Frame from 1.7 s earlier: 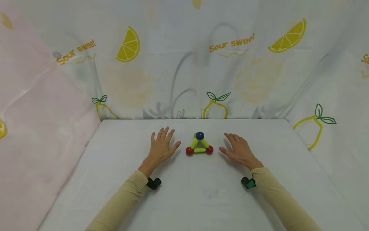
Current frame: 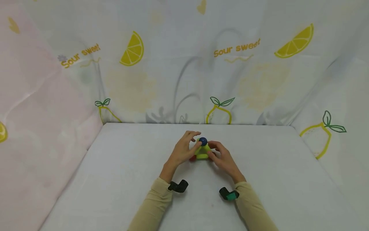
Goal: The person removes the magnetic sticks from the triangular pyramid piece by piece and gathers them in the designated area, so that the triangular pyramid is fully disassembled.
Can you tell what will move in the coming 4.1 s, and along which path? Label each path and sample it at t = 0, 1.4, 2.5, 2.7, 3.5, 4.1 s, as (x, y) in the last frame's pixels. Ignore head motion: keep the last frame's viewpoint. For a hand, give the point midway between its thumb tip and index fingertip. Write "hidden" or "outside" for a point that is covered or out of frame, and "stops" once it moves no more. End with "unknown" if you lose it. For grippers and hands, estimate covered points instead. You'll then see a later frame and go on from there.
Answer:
blue magnetic ball: (203, 141) (203, 142) (199, 140) (199, 140) (195, 139) (189, 138)
left hand: (198, 138) (203, 142) (200, 141) (199, 141) (194, 139) (188, 138)

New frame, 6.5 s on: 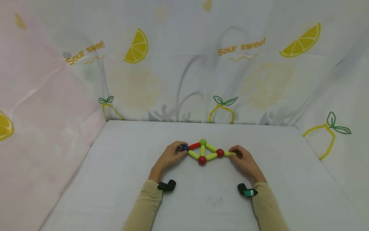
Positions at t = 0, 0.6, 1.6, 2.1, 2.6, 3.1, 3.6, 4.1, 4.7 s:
right hand: (227, 154) (228, 151) (196, 145) (191, 148) stops

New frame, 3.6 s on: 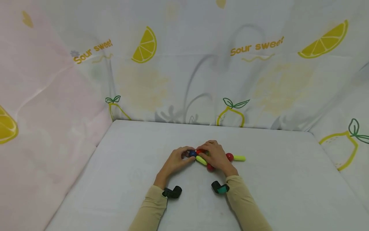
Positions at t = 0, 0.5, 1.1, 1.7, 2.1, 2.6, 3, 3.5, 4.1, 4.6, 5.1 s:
blue magnetic ball: (193, 154) (192, 154) (192, 155) (192, 155) (192, 156) (192, 160) (191, 160) (191, 161) (189, 157) (188, 146) (194, 135)
left hand: (192, 155) (192, 156) (192, 156) (191, 157) (192, 157) (191, 160) (191, 161) (192, 162) (189, 157) (187, 145) (193, 134)
right hand: (195, 152) (196, 151) (197, 150) (201, 150) (197, 161) (197, 163) stops

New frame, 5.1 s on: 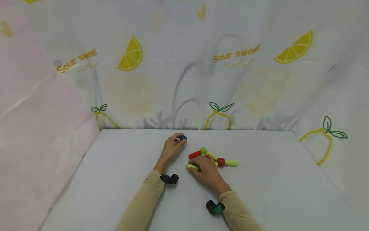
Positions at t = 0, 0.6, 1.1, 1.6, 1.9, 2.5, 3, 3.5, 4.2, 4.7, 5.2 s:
left hand: (182, 138) (187, 135) (187, 135) (187, 136) (186, 134) (181, 135) (185, 149) (191, 168) (193, 172) stops
right hand: (185, 167) (186, 167) (185, 167) (186, 168) (189, 166) (197, 166) (199, 170) stops

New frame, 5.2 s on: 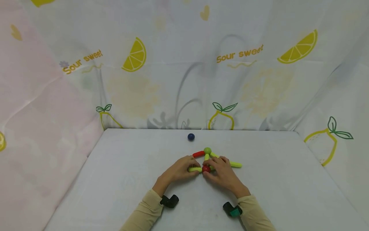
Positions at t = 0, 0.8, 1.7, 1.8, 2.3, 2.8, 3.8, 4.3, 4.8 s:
yellow-green magnetic stick: (195, 169) (190, 168) (180, 157) (177, 154) (169, 148) stops
left hand: (197, 171) (192, 170) (180, 158) (178, 156) (169, 148) (169, 147) (170, 148) (170, 148) (170, 145)
right hand: (200, 170) (203, 170) (203, 170) (202, 170) (202, 170) (202, 171) (202, 171) (204, 164) (208, 153)

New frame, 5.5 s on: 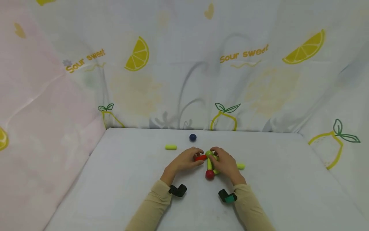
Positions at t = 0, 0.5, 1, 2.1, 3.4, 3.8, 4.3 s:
red magnetic stick: (201, 158) (201, 159) (200, 160) (200, 160) (189, 155) (182, 154) (173, 152)
left hand: (200, 158) (202, 160) (201, 160) (201, 161) (190, 156) (182, 155) (173, 152)

